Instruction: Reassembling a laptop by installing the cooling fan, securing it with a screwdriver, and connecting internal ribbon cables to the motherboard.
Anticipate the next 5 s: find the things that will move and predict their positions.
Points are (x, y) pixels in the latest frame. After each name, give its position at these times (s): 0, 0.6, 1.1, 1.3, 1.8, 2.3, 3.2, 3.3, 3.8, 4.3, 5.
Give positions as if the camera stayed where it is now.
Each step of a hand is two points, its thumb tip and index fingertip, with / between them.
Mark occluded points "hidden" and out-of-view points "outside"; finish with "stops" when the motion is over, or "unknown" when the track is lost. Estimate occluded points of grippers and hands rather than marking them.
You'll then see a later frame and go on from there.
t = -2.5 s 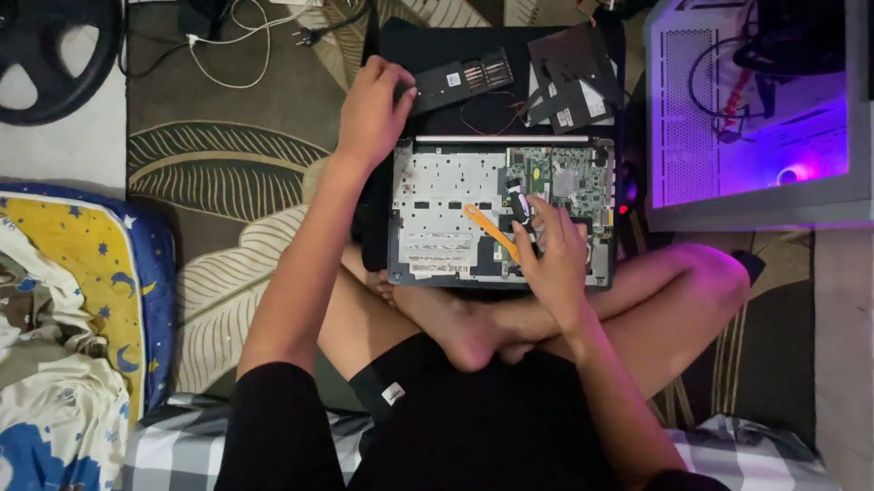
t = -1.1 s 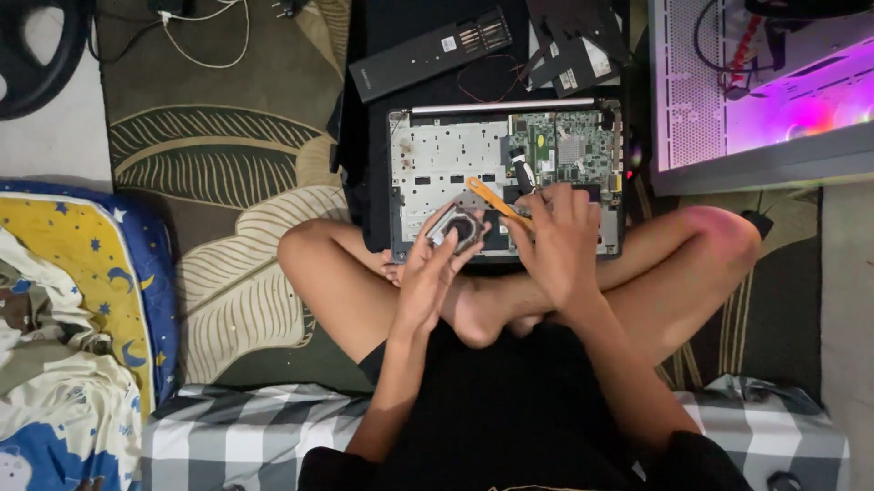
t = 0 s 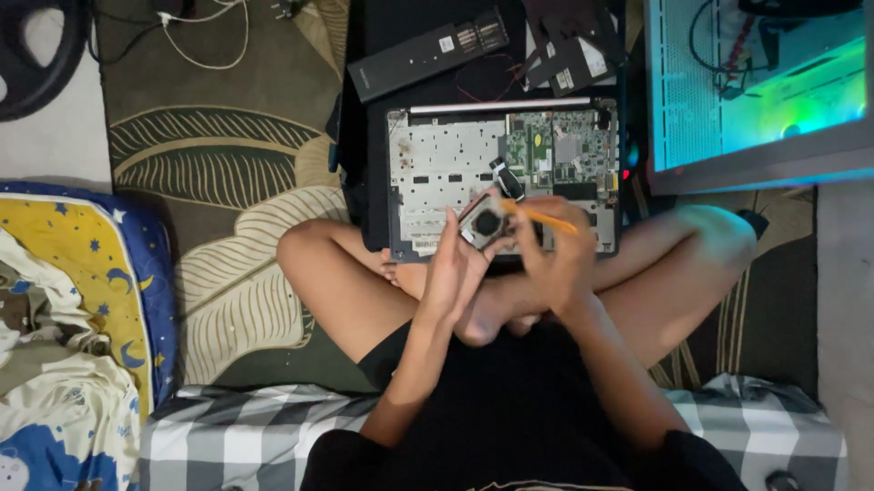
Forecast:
laptop cooling fan: (485, 221) (484, 235) (469, 226) (467, 223) (480, 219) (491, 221) (489, 223) (489, 224) (491, 225) (493, 226) (477, 224)
small orange brush: (538, 215) (537, 218) (585, 181) (582, 204) (567, 210) (559, 223) (547, 228) (545, 228) (545, 227) (546, 230) (517, 247)
left hand: (447, 207)/(488, 187) (451, 224)/(494, 211) (479, 224)/(470, 210) (475, 219)/(468, 219) (483, 216)/(479, 191) (500, 224)/(493, 199) (500, 224)/(494, 198) (499, 223)/(494, 199) (498, 224)/(496, 200) (496, 217)/(502, 201) (475, 202)/(484, 199)
right hand: (520, 214)/(521, 213) (523, 221)/(523, 219) (592, 199)/(577, 177) (519, 269)/(573, 173) (559, 212)/(554, 189) (539, 216)/(538, 205) (521, 228)/(517, 218) (518, 227)/(518, 217) (520, 227)/(521, 217) (519, 233)/(530, 220) (515, 252)/(512, 249)

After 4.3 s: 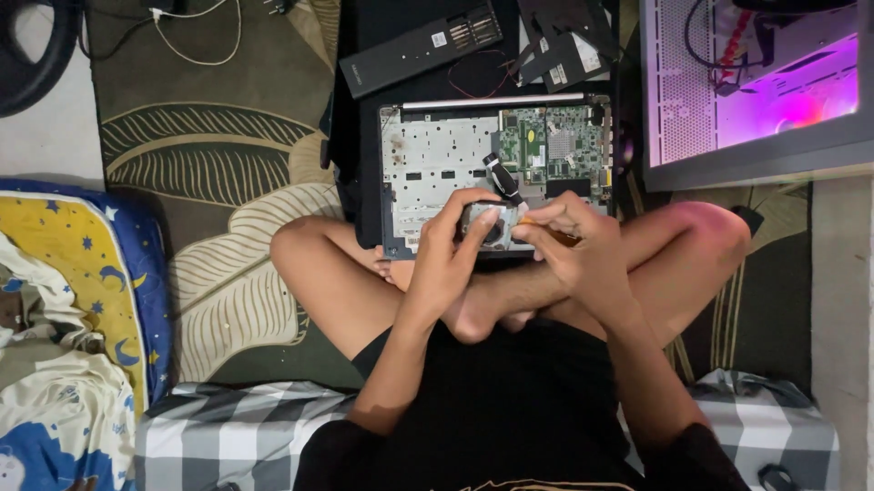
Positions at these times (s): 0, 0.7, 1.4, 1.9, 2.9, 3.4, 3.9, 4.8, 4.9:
laptop cooling fan: (490, 225) (474, 224) (478, 232) (469, 228) (507, 229) (498, 232) (494, 233) (506, 227) (507, 225)
small orange brush: (544, 229) (514, 246) (517, 240) (520, 266) (566, 225) (530, 232) (522, 226) (575, 207) (571, 205)
left hand: (493, 216)/(499, 200) (471, 202)/(480, 198) (477, 209)/(484, 213) (469, 205)/(475, 207) (519, 261)/(499, 194) (513, 269)/(506, 201) (509, 264)/(499, 198) (516, 255)/(499, 198) (514, 250)/(502, 205)
right hand: (516, 232)/(527, 218) (512, 252)/(509, 248) (513, 245)/(524, 246) (509, 267)/(513, 272) (540, 222)/(536, 219) (501, 239)/(503, 234) (498, 228)/(496, 228) (548, 204)/(535, 208) (548, 202)/(534, 203)

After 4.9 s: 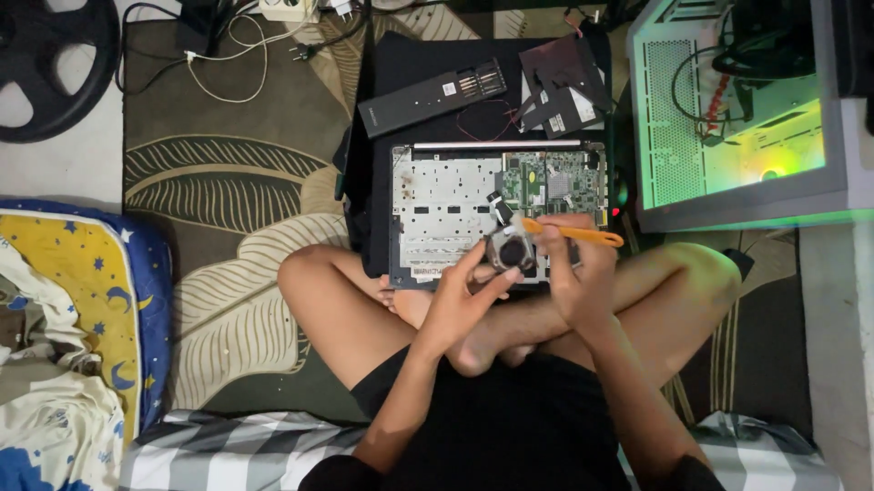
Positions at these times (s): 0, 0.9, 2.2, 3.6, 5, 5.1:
laptop cooling fan: (511, 251) (477, 251) (466, 261) (482, 280) (478, 277) (476, 270)
small orange brush: (569, 232) (513, 272) (528, 279) (544, 246) (551, 250) (560, 253)
left hand: (518, 274)/(507, 233) (442, 231)/(502, 218) (439, 230)/(482, 237) (456, 239)/(498, 235) (438, 244)/(487, 235) (434, 240)/(497, 237)
right hand: (549, 229)/(537, 230) (484, 267)/(475, 262) (496, 271)/(491, 265) (529, 246)/(511, 249) (532, 251)/(522, 254) (540, 246)/(526, 246)

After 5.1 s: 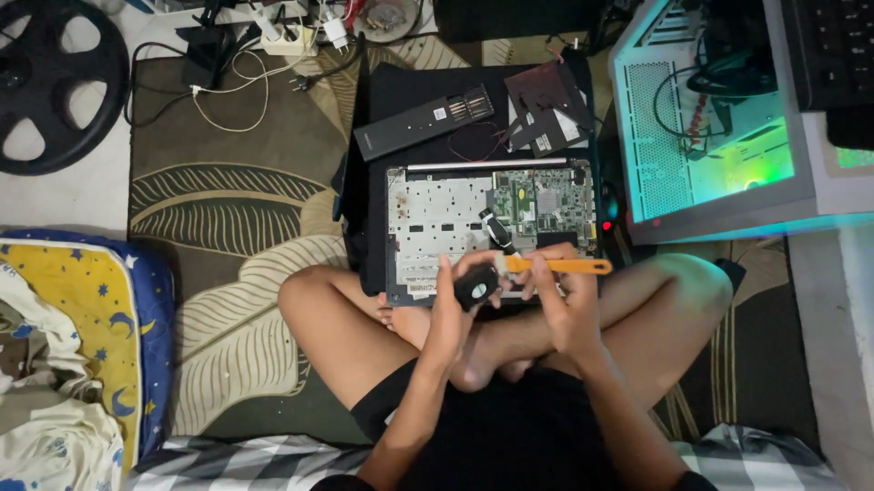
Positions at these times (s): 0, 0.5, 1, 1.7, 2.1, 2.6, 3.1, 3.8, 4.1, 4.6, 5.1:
laptop cooling fan: (477, 285) (488, 271) (486, 264) (484, 267) (489, 271) (466, 265) (498, 262) (536, 118) (519, 110) stops
small orange brush: (556, 266) (553, 276) (521, 278) (519, 279) (538, 267) (558, 260) (534, 254) (571, 122) (545, 165) (479, 234) (475, 226)
black and white screwdriver: (496, 230) (496, 230) (496, 230) (496, 230) (496, 230) (496, 230) (496, 230) (496, 230) (496, 230) (496, 230) (518, 220)
left hand: (435, 257)/(496, 253) (459, 257)/(478, 251) (446, 256)/(482, 232) (436, 256)/(485, 234) (439, 260)/(485, 239) (438, 253)/(457, 234) (468, 253)/(495, 235) (476, 261)/(478, 239) (476, 256)/(480, 243) (476, 257)/(477, 257) (466, 247)/(468, 245)
right hand: (537, 260)/(523, 260) (522, 264)/(510, 263) (499, 281)/(490, 287) (499, 281)/(499, 283) (517, 257)/(507, 256) (540, 263)/(530, 271) (510, 257)/(506, 267) (557, 133)/(560, 123) (549, 166)/(551, 177) (477, 232)/(483, 226) (525, 252)/(533, 241)

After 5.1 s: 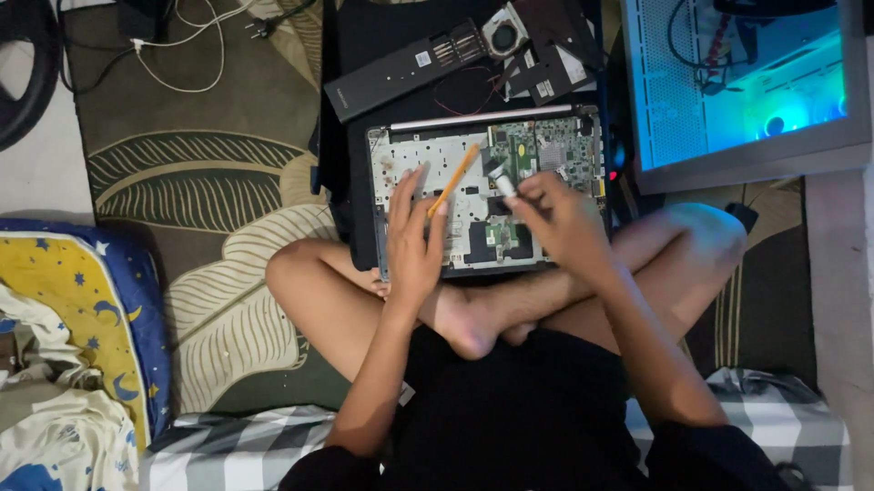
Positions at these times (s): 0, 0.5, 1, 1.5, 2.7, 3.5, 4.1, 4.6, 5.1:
small orange brush: (453, 181) (465, 191) (465, 191) (465, 191) (464, 191) (463, 191) (462, 192) (472, 206) (474, 208)
black and white screwdriver: (500, 179) (580, 107) (580, 111) (564, 114) (571, 109) (578, 109) stops
left hand: (444, 206)/(447, 203) (452, 211)/(454, 203) stops
right hand: (511, 207)/(520, 193) (563, 126)/(618, 84) (563, 132)/(617, 96) (544, 137)/(592, 98) (545, 132)/(601, 90) (553, 134)/(619, 90) (543, 140)/(611, 93) (547, 136)/(620, 93) (550, 134)/(624, 88)

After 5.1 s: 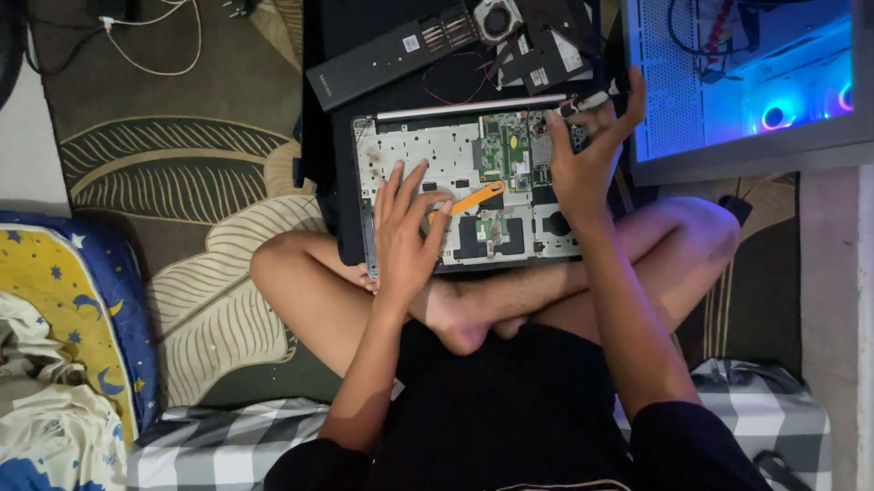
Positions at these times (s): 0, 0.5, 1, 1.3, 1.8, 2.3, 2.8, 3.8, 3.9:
small orange brush: (470, 200) (470, 200) (470, 200) (469, 200) (469, 200) (469, 199) (471, 200) (496, 202) (497, 200)
black and white screwdriver: (591, 101) (617, 96) (584, 105) (571, 107) (570, 110) (568, 109) (568, 108) (598, 128) (587, 137)
left hand: (449, 208)/(450, 202) (448, 207)/(447, 202) (449, 207)/(448, 202) (448, 206)/(449, 203) (448, 206)/(447, 201) (449, 205)/(448, 202) (449, 206)/(450, 202) (491, 186)/(500, 172) (492, 185)/(500, 172)
right hand: (553, 120)/(636, 74) (578, 113)/(663, 76) (552, 123)/(618, 86) (546, 126)/(604, 93) (534, 131)/(609, 93) (540, 126)/(602, 88) (544, 126)/(596, 85) (557, 154)/(650, 103) (551, 166)/(643, 110)

